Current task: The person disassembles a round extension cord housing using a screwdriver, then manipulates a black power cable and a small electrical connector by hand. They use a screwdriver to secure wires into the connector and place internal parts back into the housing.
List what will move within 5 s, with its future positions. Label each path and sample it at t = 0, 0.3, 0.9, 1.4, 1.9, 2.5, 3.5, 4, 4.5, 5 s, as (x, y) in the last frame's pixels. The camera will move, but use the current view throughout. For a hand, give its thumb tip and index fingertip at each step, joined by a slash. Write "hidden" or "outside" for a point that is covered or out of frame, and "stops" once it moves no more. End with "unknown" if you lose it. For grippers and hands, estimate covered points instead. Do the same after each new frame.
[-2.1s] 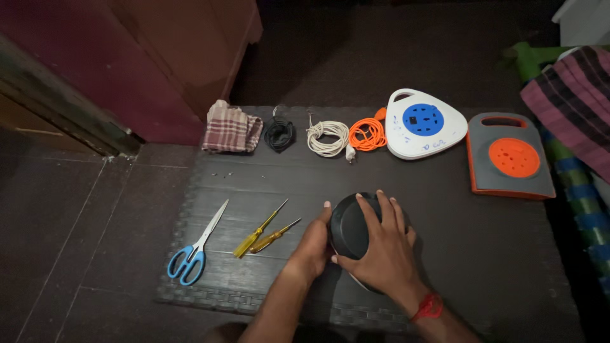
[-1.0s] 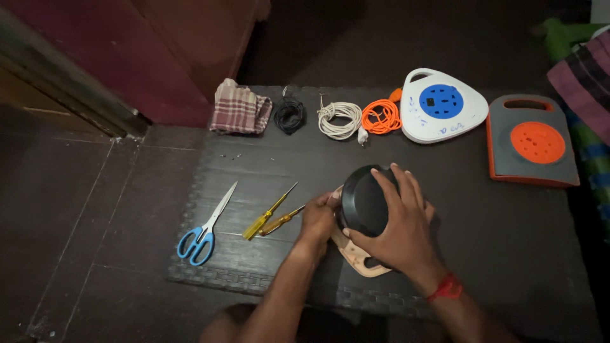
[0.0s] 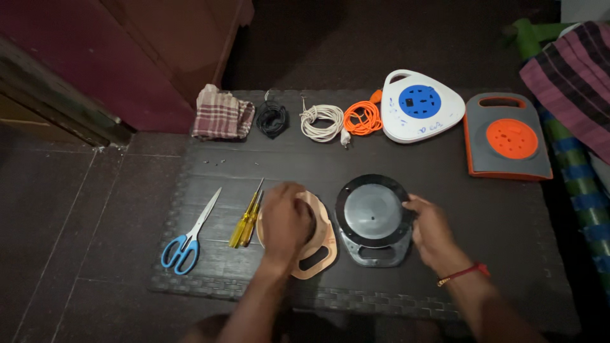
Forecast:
black round housing cover: (374, 215) (376, 217) (385, 221) (384, 222) (382, 220) (364, 218) (294, 273) (247, 260) (235, 256) (222, 264)
peach extension reel housing: (300, 235) (290, 230) (289, 232) (289, 232) (289, 232) (289, 232) (301, 217) (338, 199) stops
left hand: (297, 199)/(302, 189) (330, 204)/(328, 196) (355, 201)/(356, 190) (350, 203)/(350, 191) (348, 202)/(349, 196) (335, 198)/(336, 193) (276, 244)/(279, 240) (221, 241)/(226, 242) (198, 242)/(207, 246) (184, 242)/(198, 242)
right hand: (408, 201)/(400, 193) (406, 200)/(397, 198) (412, 196)/(402, 196) (409, 195)/(398, 193) (407, 194)/(398, 193) (398, 201)/(395, 202) (328, 252)/(296, 230) (281, 247)/(267, 234) (241, 261)/(229, 239) (242, 253)/(230, 244)

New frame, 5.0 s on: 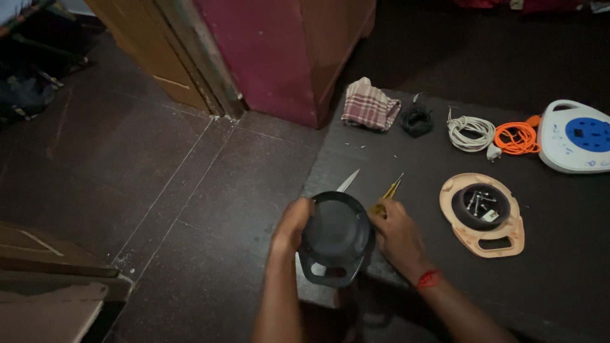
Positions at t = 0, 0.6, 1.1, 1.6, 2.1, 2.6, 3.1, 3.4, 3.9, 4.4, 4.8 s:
black round housing cover: (335, 234) (397, 245) (572, 284) (578, 292) (579, 284) (567, 286) stops
long yellow screwdriver: (388, 193) (501, 180) outside (559, 262) (580, 245) (569, 259) (557, 262) (559, 261) (558, 262) (552, 250) (548, 251)
left hand: (308, 204)/(316, 208) (377, 207)/(381, 212) (552, 249)/(549, 240) (549, 252)/(544, 242) (551, 251)/(541, 241) (534, 249)/(533, 235) (531, 252)/(529, 238) stops
right hand: (378, 226)/(368, 214) (527, 182)/(530, 171) outside (578, 269)/(554, 261) (579, 239)/(556, 236) (552, 253)/(542, 258) (539, 259)/(531, 259) (538, 256)/(532, 254) (536, 256)/(531, 255) (532, 245)/(535, 247) (534, 248)/(532, 249)

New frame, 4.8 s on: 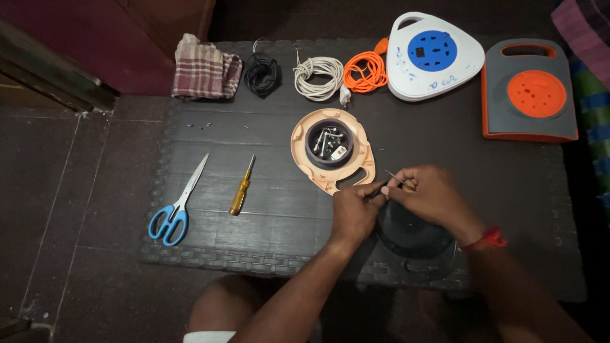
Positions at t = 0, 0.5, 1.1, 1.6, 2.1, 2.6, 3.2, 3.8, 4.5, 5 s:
left hand: (386, 194)/(385, 180) (386, 194)/(387, 180) (385, 193)/(384, 188) (386, 194)/(387, 190) (387, 195)/(380, 195) stops
right hand: (392, 189)/(393, 189) (391, 188)/(391, 193) (393, 189)/(396, 202) (395, 190)/(399, 206) stops

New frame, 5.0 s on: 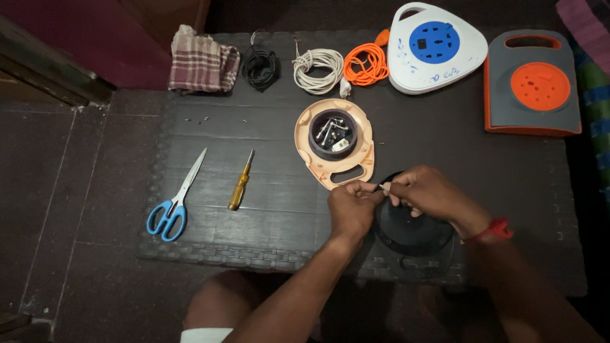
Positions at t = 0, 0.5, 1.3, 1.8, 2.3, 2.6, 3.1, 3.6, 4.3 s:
right hand: (387, 187)/(397, 205) (386, 188)/(398, 206) (394, 188)/(400, 202) (392, 186)/(399, 201) (390, 189)/(399, 207) (391, 188)/(399, 205) (390, 187)/(399, 205) (388, 184)/(396, 197) (393, 186)/(393, 183)

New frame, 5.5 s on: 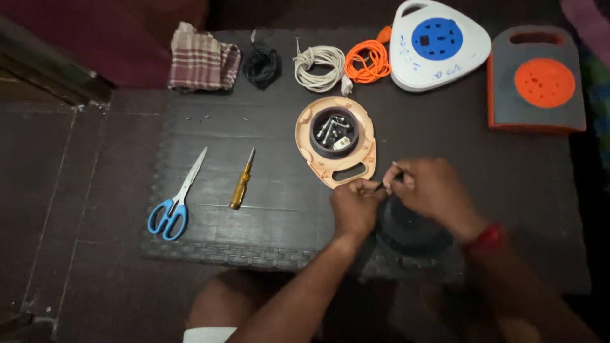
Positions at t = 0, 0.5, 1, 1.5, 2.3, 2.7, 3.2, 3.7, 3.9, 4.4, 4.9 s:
long yellow screwdriver: (402, 171) (444, 201) (432, 196) (454, 208) (488, 144) (435, 151) (435, 157) (444, 153) stops
right hand: (392, 185)/(389, 177) (421, 157)/(402, 165) (415, 152)/(401, 161) (427, 158)/(402, 159) (449, 147)/(426, 184) (432, 160)/(422, 182) (420, 166)/(409, 180) (420, 161)/(414, 169) (419, 158)/(414, 166) stops

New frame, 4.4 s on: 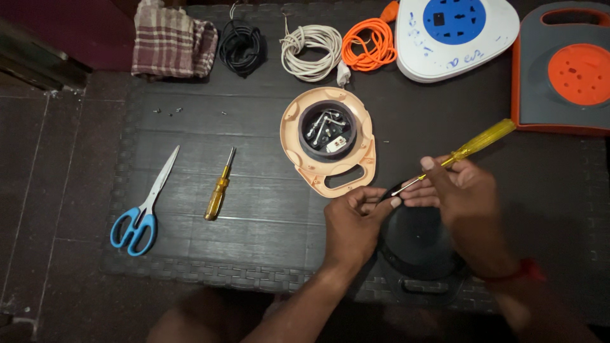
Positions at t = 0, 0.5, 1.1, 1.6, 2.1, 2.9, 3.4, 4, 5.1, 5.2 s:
black round housing cover: (424, 236) (428, 237) (430, 237) (430, 238) (431, 238) (426, 275) (298, 236) (304, 217) stops
long yellow screwdriver: (456, 156) (457, 157) (458, 159) (459, 159) (468, 156) (493, 160) (456, 144) (467, 171) (435, 131) (436, 131)
left hand: (396, 201)/(391, 194) (392, 196)/(389, 194) (392, 196)/(391, 196) (392, 195)/(390, 194) (394, 196)/(391, 192) (395, 220)/(397, 207) (265, 183)/(272, 184) (275, 181)/(267, 162) (262, 153)/(261, 141) (267, 156)/(268, 147)
right hand: (427, 161)/(423, 167) (431, 160)/(423, 167) (434, 158)/(425, 167) (436, 157)/(426, 166) (445, 151)/(435, 163) (493, 171)/(483, 169) (442, 190)/(452, 175) (416, 150)/(416, 147) (423, 146)/(421, 137) (434, 146)/(429, 143)

